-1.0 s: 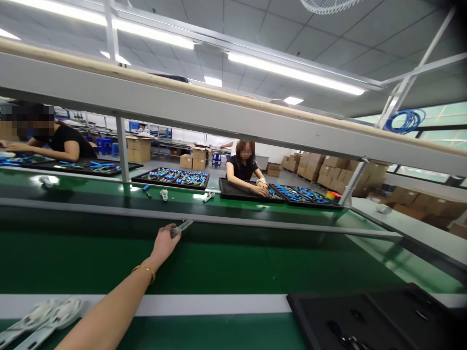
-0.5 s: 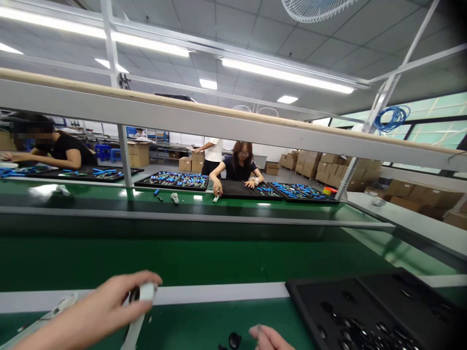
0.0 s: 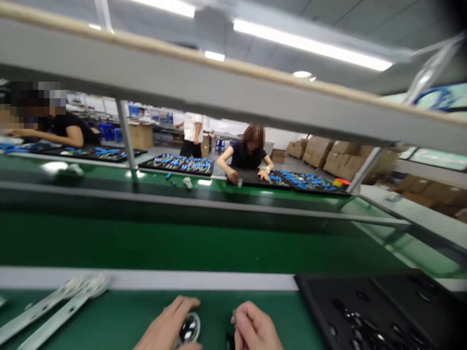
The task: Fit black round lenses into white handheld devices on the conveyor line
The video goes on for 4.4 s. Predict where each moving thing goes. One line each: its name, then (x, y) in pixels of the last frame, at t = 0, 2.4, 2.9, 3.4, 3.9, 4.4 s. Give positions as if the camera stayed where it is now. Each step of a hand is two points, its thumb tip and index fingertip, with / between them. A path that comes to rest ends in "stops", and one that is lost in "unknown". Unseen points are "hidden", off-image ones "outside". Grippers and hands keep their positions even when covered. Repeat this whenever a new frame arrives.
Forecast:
white handheld device: (188, 331) hidden (127, 234) stops
white handheld device: hidden (221, 209) (219, 207) (203, 312) (217, 312) (220, 316)
left hand: (196, 345)/(202, 306) (208, 223)/(205, 212) (220, 212)/(220, 205) (205, 318)/(208, 287) (212, 325)/(216, 297) (216, 325)/(218, 298)

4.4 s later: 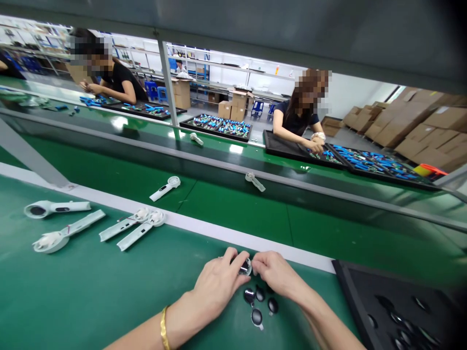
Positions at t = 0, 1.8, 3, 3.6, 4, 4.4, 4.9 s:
white handheld device: (243, 266) (95, 170) stops
white handheld device: (255, 182) (233, 172) (214, 264) (221, 263) (225, 262) (229, 261) (229, 258)
left hand: (245, 277)/(248, 258) (236, 182)/(233, 180) (211, 275)/(216, 255) (237, 255)/(237, 251) (235, 276)/(234, 249) (232, 273)/(235, 250) (233, 271)/(236, 249)
right hand: (257, 264)/(259, 276) (331, 299)/(334, 330) unknown

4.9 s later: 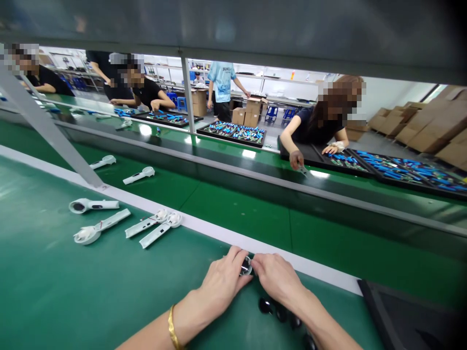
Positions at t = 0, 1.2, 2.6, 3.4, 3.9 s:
white handheld device: (244, 264) (241, 259) (199, 189) stops
white handheld device: hidden (302, 195) (215, 248) (244, 274) (246, 274)
left hand: (246, 278)/(250, 256) (236, 278)/(258, 271) (231, 234)/(226, 226) (247, 289)/(249, 263) (246, 287)/(249, 264)
right hand: (256, 261)/(256, 275) (280, 263)/(283, 286) unknown

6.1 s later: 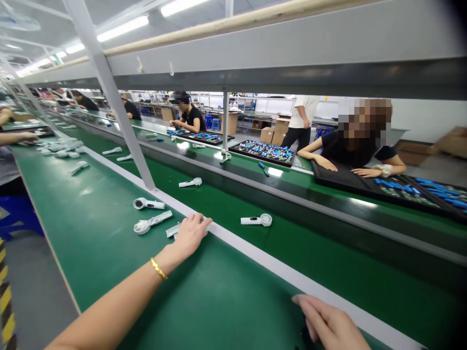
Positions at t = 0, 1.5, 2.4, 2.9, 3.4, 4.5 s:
white handheld device: (188, 231) (276, 289) (275, 292) (279, 237) (256, 212) (256, 212)
white handheld device: (174, 230) (174, 230) (174, 230) (174, 230) (184, 225) (275, 299)
left hand: (203, 230)/(211, 222) (282, 306)/(281, 285) (280, 303)/(280, 286) (287, 248)/(282, 228) (206, 224)/(208, 212) (277, 317)/(284, 292)
right hand: (299, 298)/(298, 323) (288, 290)/(289, 306) (287, 290)/(293, 305) (295, 273)/(295, 291) (319, 306)/(322, 327) (292, 298)/(290, 313)

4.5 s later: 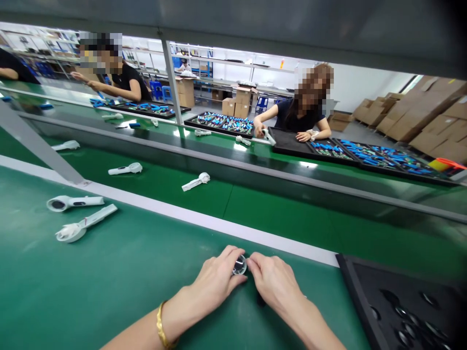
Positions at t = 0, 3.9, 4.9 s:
white handheld device: (237, 264) (139, 162) (139, 162)
white handheld device: (85, 224) (222, 254) (230, 262)
left hand: (241, 277)/(246, 255) (222, 256)/(218, 244) (233, 273)/(235, 252)
right hand: (252, 258)/(252, 269) (256, 268)/(259, 287) (246, 255)/(246, 267)

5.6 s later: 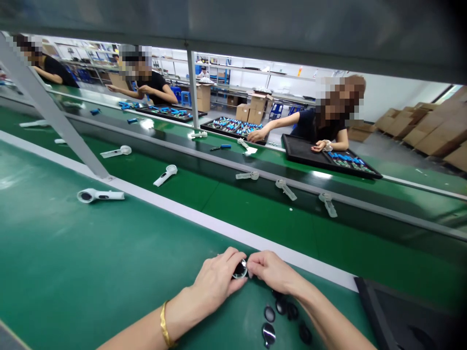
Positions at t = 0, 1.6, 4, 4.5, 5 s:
white handheld device: (237, 268) (141, 157) stops
white handheld device: (247, 175) (255, 178) (165, 206) stops
white handheld device: (286, 190) (293, 190) hidden hidden (249, 273)
left hand: (243, 279)/(247, 261) (258, 174)/(255, 168) (279, 187)/(276, 188) (272, 178)/(271, 172) (227, 259)/(217, 228)
right hand: (253, 270)/(253, 280) (297, 197)/(297, 196) unknown

